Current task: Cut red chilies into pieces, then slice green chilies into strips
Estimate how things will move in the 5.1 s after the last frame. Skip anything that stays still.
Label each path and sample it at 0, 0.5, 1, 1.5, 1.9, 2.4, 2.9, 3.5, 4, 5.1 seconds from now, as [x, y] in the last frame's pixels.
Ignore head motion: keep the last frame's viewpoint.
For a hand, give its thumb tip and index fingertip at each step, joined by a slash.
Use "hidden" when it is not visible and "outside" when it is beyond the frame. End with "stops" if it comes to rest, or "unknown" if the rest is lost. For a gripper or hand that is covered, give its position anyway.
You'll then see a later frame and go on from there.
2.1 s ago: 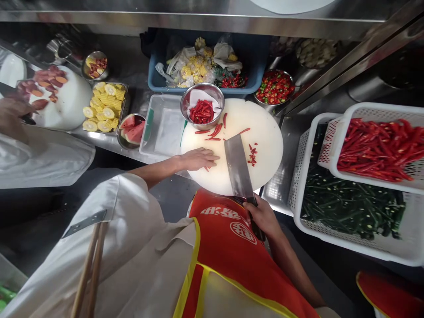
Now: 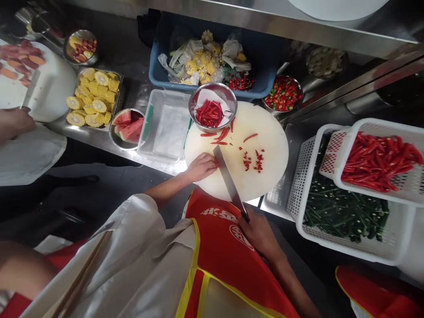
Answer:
steel cleaver with black handle: [229, 181] [228, 174] [252, 183] [229, 180] [227, 179] [253, 167] [263, 186] [268, 191] [270, 195] [265, 190]
small bunch of red chilies: [213, 163] [212, 163] [211, 158] [209, 159] [212, 140] [218, 111] hidden hidden hidden hidden
curved red chili: [250, 137] [250, 137] [250, 137] [250, 137] [250, 137] [250, 137] [250, 137] [250, 137] [250, 126] [232, 153]
left hand: [217, 169]/[216, 170] [216, 168]/[215, 169] [215, 162]/[215, 163] [214, 161]/[214, 160] [210, 154]/[209, 154] [222, 101]/[217, 106] [230, 141]/[230, 140] [243, 152]/[245, 154] [248, 129]/[248, 127] [221, 149]/[225, 148]
right hand: [243, 216]/[236, 203] [238, 203]/[233, 197] [252, 212]/[256, 218] [241, 210]/[243, 209] [243, 211]/[243, 210] [263, 204]/[265, 204] [277, 220]/[278, 221] [289, 227]/[281, 226] [295, 230]/[284, 225] [289, 225]/[275, 220]

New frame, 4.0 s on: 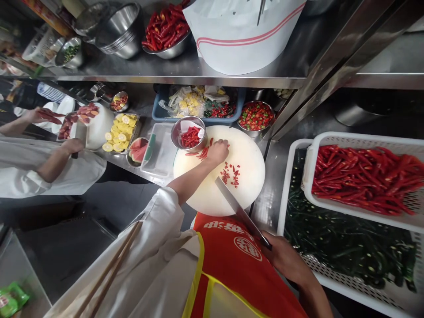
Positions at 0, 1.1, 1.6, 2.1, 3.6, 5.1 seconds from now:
steel cleaver with black handle: [238, 208] [236, 204] [236, 202] [240, 207] [223, 185] [230, 184]
bunch of red chilies: [203, 153] [202, 154] [210, 166] [210, 165] [211, 170] [211, 175]
curved red chili: [227, 146] [210, 169] hidden hidden hidden hidden
left hand: [224, 148]/[225, 147] [200, 166]/[204, 165] [205, 159]/[208, 154] [206, 167]/[208, 166] [209, 170]/[211, 171] [211, 178]/[212, 180]
right hand: [256, 246]/[250, 241] [254, 241]/[246, 236] [251, 240]/[245, 236] [250, 236]/[247, 237] [227, 217]/[226, 208] [234, 213]/[233, 216]

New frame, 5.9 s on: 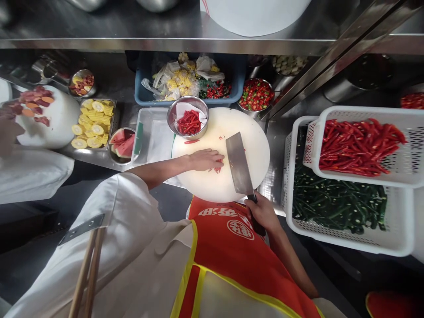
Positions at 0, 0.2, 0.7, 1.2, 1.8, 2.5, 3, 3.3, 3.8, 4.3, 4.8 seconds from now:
steel cleaver with black handle: [240, 170] [239, 171] [226, 172] [223, 179] [241, 174] [230, 170] [230, 170] [234, 171] [230, 172] [229, 177] [215, 177]
bunch of red chilies: [217, 166] [211, 163] [207, 167] [206, 166] [196, 164] hidden hidden hidden hidden [194, 162] [197, 159]
single red chili: [191, 141] [191, 141] [191, 141] [191, 141] [191, 141] [210, 154] [210, 155] [209, 159] [215, 158] hidden hidden
left hand: [213, 164]/[222, 167] [205, 166]/[212, 160] [209, 174]/[208, 168] [209, 172]/[212, 171] [199, 169]/[201, 168] [205, 155]/[209, 157] [209, 158]/[211, 156] [208, 159]/[213, 159] [213, 159]/[213, 161] [190, 157]/[194, 156] [198, 159]/[197, 154]
right hand: [246, 199]/[244, 199] [245, 200]/[242, 200] [239, 204]/[234, 193] [237, 210]/[231, 200] [247, 202]/[250, 208] [241, 203]/[237, 196] [239, 198]/[236, 193] [242, 200]/[239, 198] [240, 201]/[236, 196] [236, 204]/[240, 211] [222, 204]/[224, 205]

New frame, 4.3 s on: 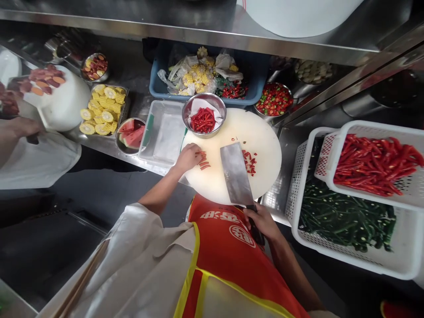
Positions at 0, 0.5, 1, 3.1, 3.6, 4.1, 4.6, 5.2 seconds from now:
steel cleaver with black handle: [238, 180] [223, 178] [218, 177] [280, 113] [266, 167] [272, 169] [270, 169] [267, 167]
left hand: [200, 156]/[203, 155] [208, 158]/[208, 153] [204, 148]/[206, 143] unknown
right hand: [243, 208]/[247, 215] [228, 206]/[230, 208] [224, 207]/[227, 211] [273, 144]/[275, 142] [267, 195]/[266, 191] [269, 195]/[269, 191] [269, 194]/[269, 189] [268, 191]/[267, 191]

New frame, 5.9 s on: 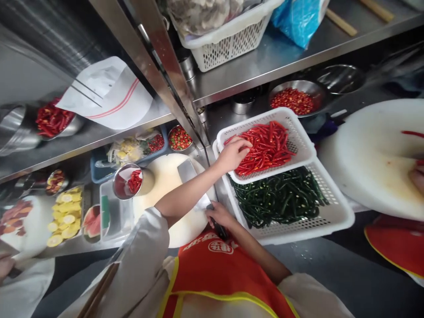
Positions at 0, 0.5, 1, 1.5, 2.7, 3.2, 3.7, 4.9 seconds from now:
steel cleaver with black handle: [197, 191] [195, 183] [195, 182] [199, 192] [195, 178] [190, 182] [193, 186] [195, 193]
handful of whole red chilies: [242, 148] [248, 160] [250, 157] [249, 145] [260, 150] [247, 148] [230, 146] [171, 201]
left hand: [247, 150]/[251, 148] [250, 167]/[255, 161] [250, 163]/[256, 159] [255, 156]/[259, 142] [262, 153]/[271, 145] unknown
right hand: [206, 214]/[207, 212] [208, 214]/[206, 211] [207, 214]/[206, 211] [207, 214]/[207, 211] [206, 213]/[208, 212] [204, 216]/[210, 220] [203, 216]/[209, 220] [202, 215]/[209, 216]

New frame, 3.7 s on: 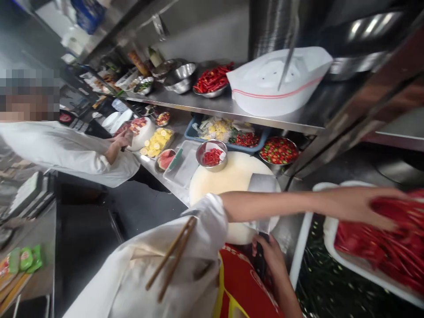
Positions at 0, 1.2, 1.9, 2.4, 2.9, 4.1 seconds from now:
steel cleaver with black handle: [262, 201] [258, 208] [259, 210] [260, 209] [261, 210] [262, 220]
handful of whole red chilies: [388, 212] [227, 192] [222, 187] [223, 186] [223, 186] [233, 184]
left hand: [368, 219]/[388, 205] [224, 191]/[225, 183] [230, 199]/[234, 199] [225, 198]/[227, 200] [231, 202]/[232, 200] [240, 180]/[244, 181]
right hand: [254, 235]/[256, 243] [253, 233]/[258, 240] [255, 236]/[258, 243] [255, 236]/[259, 243] [256, 236]/[259, 242] [266, 263]/[262, 253]

